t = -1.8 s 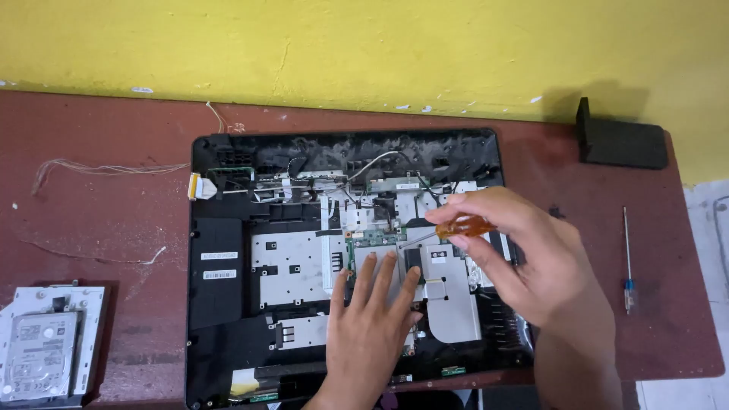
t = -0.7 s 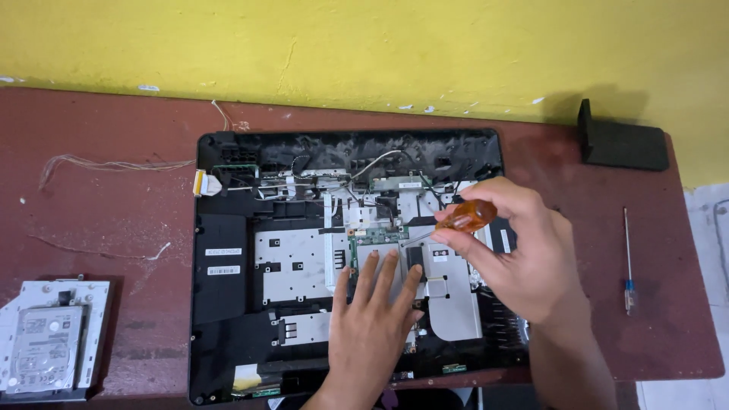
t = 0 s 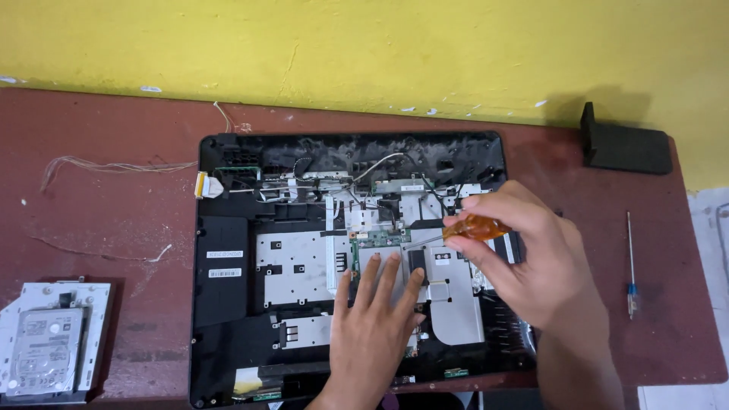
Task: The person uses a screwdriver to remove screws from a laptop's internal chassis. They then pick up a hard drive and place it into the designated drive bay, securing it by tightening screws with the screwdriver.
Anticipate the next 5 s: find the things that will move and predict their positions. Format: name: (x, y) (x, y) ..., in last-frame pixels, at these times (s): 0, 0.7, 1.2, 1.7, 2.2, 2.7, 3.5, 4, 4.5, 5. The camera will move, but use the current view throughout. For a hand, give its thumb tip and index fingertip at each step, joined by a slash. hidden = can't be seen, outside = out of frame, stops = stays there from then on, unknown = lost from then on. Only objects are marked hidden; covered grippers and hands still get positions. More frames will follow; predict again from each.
orange-handled screwdriver: (460, 230) (451, 242) (458, 233) (452, 237) (452, 227) (454, 232) (453, 225) (452, 224) (485, 218) (496, 214)
right hand: (451, 239)/(467, 207) (450, 252)/(447, 222) (461, 241)/(464, 203) (431, 247)/(453, 238) (449, 236)/(454, 192) (446, 243)/(452, 200) (453, 233)/(448, 202) (456, 228)/(447, 214) (483, 224)/(493, 175) (504, 222)/(496, 189)

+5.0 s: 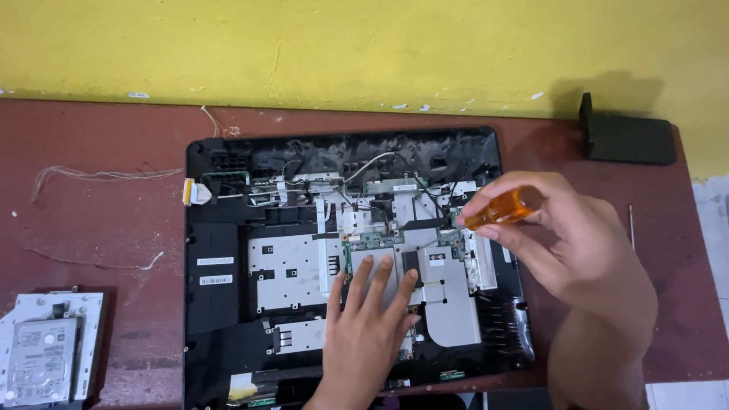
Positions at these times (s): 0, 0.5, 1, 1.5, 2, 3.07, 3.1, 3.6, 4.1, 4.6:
orange-handled screwdriver: (484, 216) (480, 210) (467, 234) (477, 227) (469, 232) (473, 238) (473, 240) (469, 239) (476, 222) (468, 239)
right hand: (493, 225)/(484, 191) (486, 218)/(477, 191) (474, 241)/(449, 225) (473, 243)/(483, 212) (483, 242)/(466, 210) (472, 252)/(472, 217) (467, 255)/(470, 223) (462, 252)/(466, 208) (455, 231)/(464, 219) (485, 252)/(472, 205)

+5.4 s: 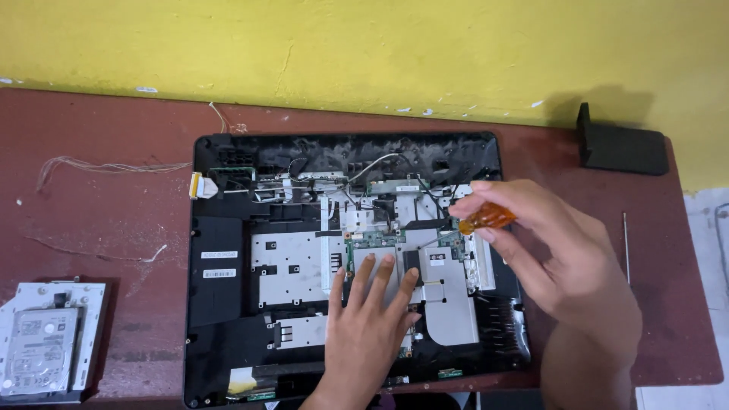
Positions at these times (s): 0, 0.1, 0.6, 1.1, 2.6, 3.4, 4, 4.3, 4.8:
orange-handled screwdriver: (472, 223) (473, 223) (473, 219) (482, 213) (488, 218) (483, 225) (475, 223) (471, 223) (487, 214)
right hand: (486, 232)/(477, 188) (474, 230)/(476, 189) (463, 227)/(470, 189) (470, 225)/(492, 187) (494, 230)/(484, 193) (474, 236)/(479, 209) (445, 245)/(490, 188) (454, 234)/(465, 197) (472, 229)/(503, 187)

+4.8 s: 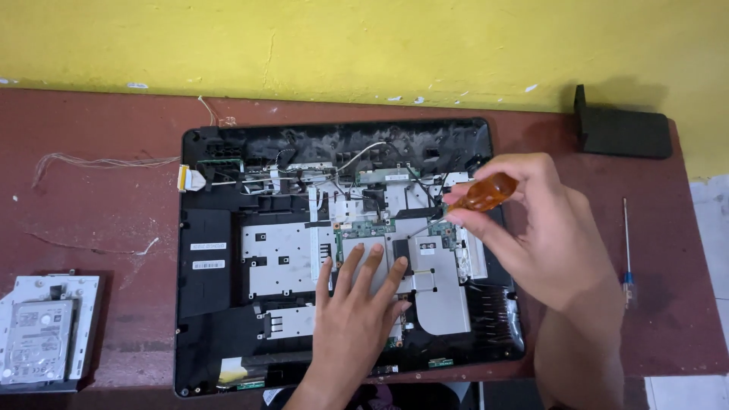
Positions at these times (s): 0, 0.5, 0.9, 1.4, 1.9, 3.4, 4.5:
orange-handled screwdriver: (467, 202) (454, 212) (462, 202) (452, 216) (454, 204) (495, 255) (455, 246)
right hand: (453, 217)/(483, 173) (465, 221)/(446, 181) (444, 216)/(490, 173) (452, 232)/(443, 179) (433, 219)/(451, 180) (484, 262)/(470, 257) (448, 264)/(451, 222)

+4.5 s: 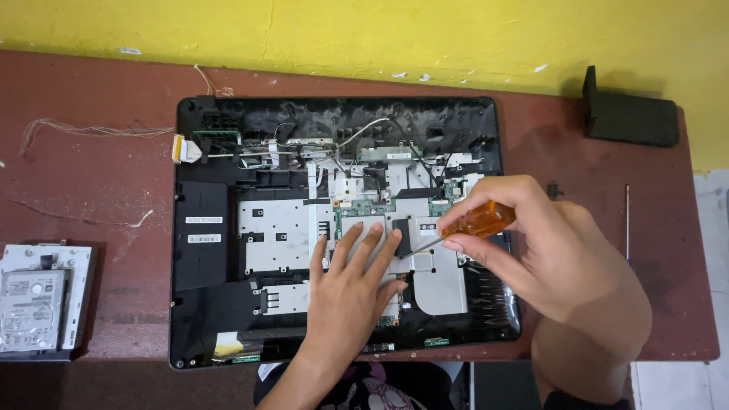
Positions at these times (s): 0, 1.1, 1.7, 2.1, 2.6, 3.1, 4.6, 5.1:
orange-handled screwdriver: (462, 228) (451, 259) (461, 256) (448, 247) (465, 260) (447, 253) (449, 247) (454, 281)
right hand: (455, 247)/(459, 203) (450, 277)/(439, 237) (474, 277)/(462, 246) (436, 261)/(462, 219) (486, 270)/(456, 263) (438, 276)/(449, 237) (444, 254)/(452, 233) (455, 287)/(411, 253)

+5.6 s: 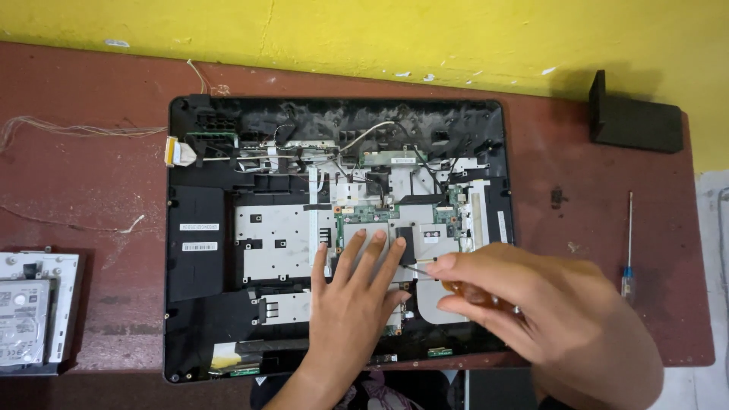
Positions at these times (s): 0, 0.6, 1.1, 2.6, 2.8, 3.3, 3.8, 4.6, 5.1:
orange-handled screwdriver: (459, 288) (432, 276) (462, 273) (473, 292) (459, 274) (478, 279) (466, 283) (468, 280) (468, 277)
right hand: (452, 307)/(432, 260) (485, 319)/(447, 303) (438, 298)/(469, 273) (457, 310)/(453, 265) (441, 293)/(473, 280) (496, 310)/(473, 256) (488, 295)/(455, 271) (486, 296)/(452, 266) (446, 302)/(444, 272)

